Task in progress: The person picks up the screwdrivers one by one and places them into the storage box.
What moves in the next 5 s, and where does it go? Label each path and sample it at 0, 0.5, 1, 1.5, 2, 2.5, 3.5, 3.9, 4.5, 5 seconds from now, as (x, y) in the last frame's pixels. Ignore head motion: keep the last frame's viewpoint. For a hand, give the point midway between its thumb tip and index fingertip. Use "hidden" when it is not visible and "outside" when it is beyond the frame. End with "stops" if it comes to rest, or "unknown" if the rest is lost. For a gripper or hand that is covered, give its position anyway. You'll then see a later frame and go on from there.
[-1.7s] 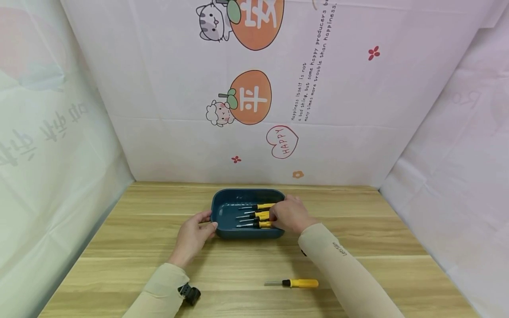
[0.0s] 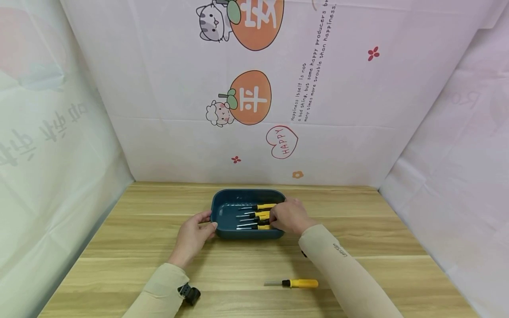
right hand: (276, 227) (275, 223) (278, 220) (282, 221) (284, 225) (286, 231) (293, 245) (295, 252) (298, 266) (300, 277)

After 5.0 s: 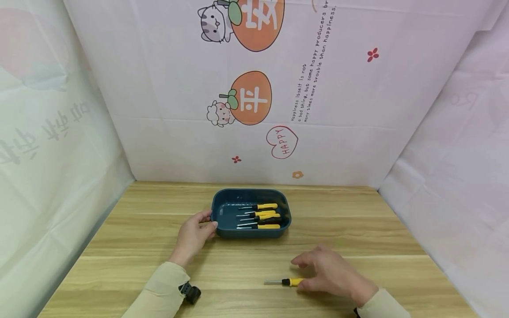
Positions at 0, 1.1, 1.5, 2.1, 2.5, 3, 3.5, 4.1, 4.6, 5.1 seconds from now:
yellow-handled screwdriver with black collar: (292, 283) (292, 282) (291, 281) (290, 273) (287, 261) (281, 244) (278, 236) (273, 220) (268, 205) (264, 200)
right hand: (300, 275) (304, 285) (304, 285) (302, 277) (300, 264) (295, 249) (292, 241) (287, 224) (281, 210) (277, 205)

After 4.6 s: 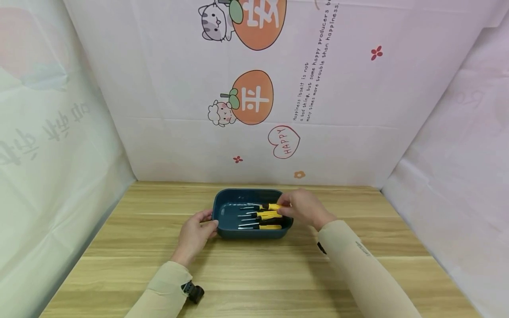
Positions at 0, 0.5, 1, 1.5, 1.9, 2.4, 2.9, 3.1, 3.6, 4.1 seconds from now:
yellow-handled screwdriver with black collar: (270, 206) (266, 201) (264, 200) (260, 201) stops
right hand: (282, 211) (279, 205) (276, 203) (272, 202) (270, 202) (270, 202) (271, 202) (272, 202) (274, 202) (278, 198)

